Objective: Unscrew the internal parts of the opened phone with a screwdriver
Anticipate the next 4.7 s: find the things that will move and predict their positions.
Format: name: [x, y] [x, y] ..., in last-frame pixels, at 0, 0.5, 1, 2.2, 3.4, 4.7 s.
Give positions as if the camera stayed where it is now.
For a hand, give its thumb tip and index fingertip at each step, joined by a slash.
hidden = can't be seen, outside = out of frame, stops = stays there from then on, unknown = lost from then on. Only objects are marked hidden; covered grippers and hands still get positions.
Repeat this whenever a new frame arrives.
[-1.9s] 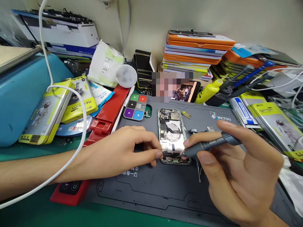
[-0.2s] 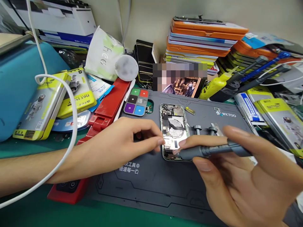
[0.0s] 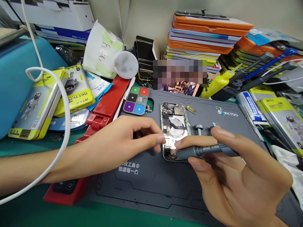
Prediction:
gray precision screwdriver: [201, 151] [196, 152] [192, 153] [192, 162] [190, 162] [233, 140]
left hand: [167, 136]/[163, 148] [166, 141]/[164, 151] [166, 134]/[159, 152] [166, 162]/[161, 163] [165, 141]/[144, 158] [168, 155]/[168, 162]
right hand: [192, 152]/[197, 121] [185, 157]/[201, 123] [199, 165]/[193, 130] [205, 163]/[192, 147] [190, 166]/[187, 150] [224, 149]/[275, 108]

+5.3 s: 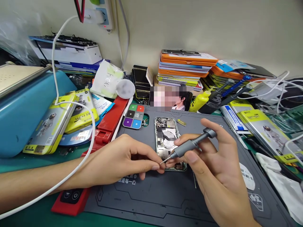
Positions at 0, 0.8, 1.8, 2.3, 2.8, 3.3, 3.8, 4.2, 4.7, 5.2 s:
gray precision screwdriver: [189, 146] [187, 146] [192, 161] [182, 159] [175, 163] [176, 169] [187, 169] [192, 147] stops
left hand: [158, 164]/[165, 171] [158, 164]/[165, 170] [157, 143]/[154, 157] [157, 143]/[144, 165] [155, 144]/[135, 163] [155, 144]/[138, 160] [158, 143]/[149, 153] [161, 165]/[162, 170] [159, 163]/[165, 169] [157, 161]/[165, 168]
right hand: [192, 148]/[201, 119] [188, 146]/[197, 121] [183, 166]/[201, 137] [176, 169]/[182, 140] [187, 171]/[175, 145] [189, 176]/[170, 153] [178, 171]/[190, 148] [193, 147]/[206, 121] [191, 147]/[202, 125] [193, 143]/[204, 122]

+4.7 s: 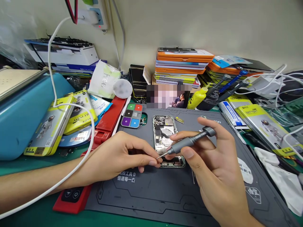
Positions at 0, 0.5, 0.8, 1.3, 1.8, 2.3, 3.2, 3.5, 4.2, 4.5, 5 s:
gray precision screwdriver: [187, 142] [188, 140] [186, 139] [185, 140] [185, 139] [184, 140] [181, 140] [181, 140] [178, 142] [179, 142] [181, 142]
right hand: [187, 143]/[198, 121] [189, 139]/[200, 118] [187, 137]/[195, 117] [185, 136]/[192, 118] [185, 136]/[191, 119] [184, 136]/[189, 121] [182, 136]/[185, 121] [181, 137]/[184, 120] [180, 137]/[184, 121] [179, 137]/[184, 120] [179, 137]/[186, 120]

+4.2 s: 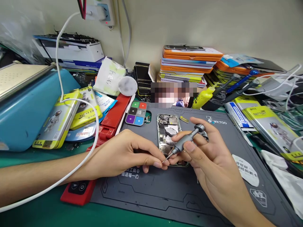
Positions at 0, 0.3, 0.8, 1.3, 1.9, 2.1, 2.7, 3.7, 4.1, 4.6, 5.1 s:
gray precision screwdriver: [184, 141] [185, 141] [187, 141] [187, 141] [187, 142] [187, 142] [186, 142] [186, 141] [186, 141] [192, 141] [194, 154]
left hand: [162, 163]/[170, 167] [163, 163]/[170, 167] [162, 162]/[169, 168] [164, 164]/[169, 168] [164, 166]/[170, 171] [164, 166]/[171, 171] [164, 166]/[172, 170] [163, 166]/[169, 169] [164, 168]/[171, 169] [163, 162]/[166, 167] [162, 150]/[156, 160]
right hand: [187, 137]/[190, 121] [186, 136]/[190, 120] [186, 136]/[192, 120] [185, 136]/[192, 121] [184, 135]/[191, 120] [184, 135]/[190, 121] [183, 136]/[189, 121] [184, 136]/[189, 120] [185, 136]/[189, 119] [196, 136]/[199, 116] [185, 158]/[198, 133]

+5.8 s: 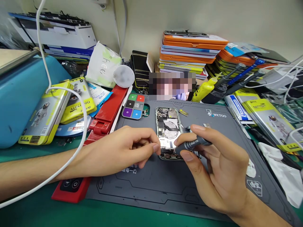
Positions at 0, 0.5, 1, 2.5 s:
gray precision screwdriver: [190, 145] [187, 150] [187, 152] [198, 155]
left hand: [162, 146]/[156, 156] [162, 147]/[155, 157] [161, 146]/[155, 156] [157, 164]/[170, 153]
right hand: [183, 153]/[192, 127] [193, 154]/[188, 127] [196, 154]/[184, 134] [188, 153]/[195, 139]

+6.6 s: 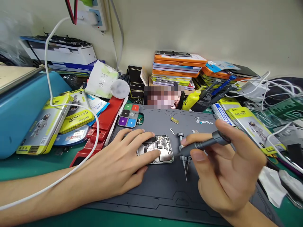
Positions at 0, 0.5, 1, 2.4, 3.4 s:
gray precision screwdriver: [201, 144] [182, 140] [176, 142] [171, 145] [169, 147]
left hand: [140, 160]/[158, 152] [139, 161]/[163, 156] [143, 162]/[162, 158] [147, 166]/[157, 162] [146, 166]/[159, 160]
right hand: [190, 149]/[219, 121] [174, 145]/[185, 121] [171, 148]/[181, 124] [172, 154]/[172, 129] [176, 150]/[169, 128]

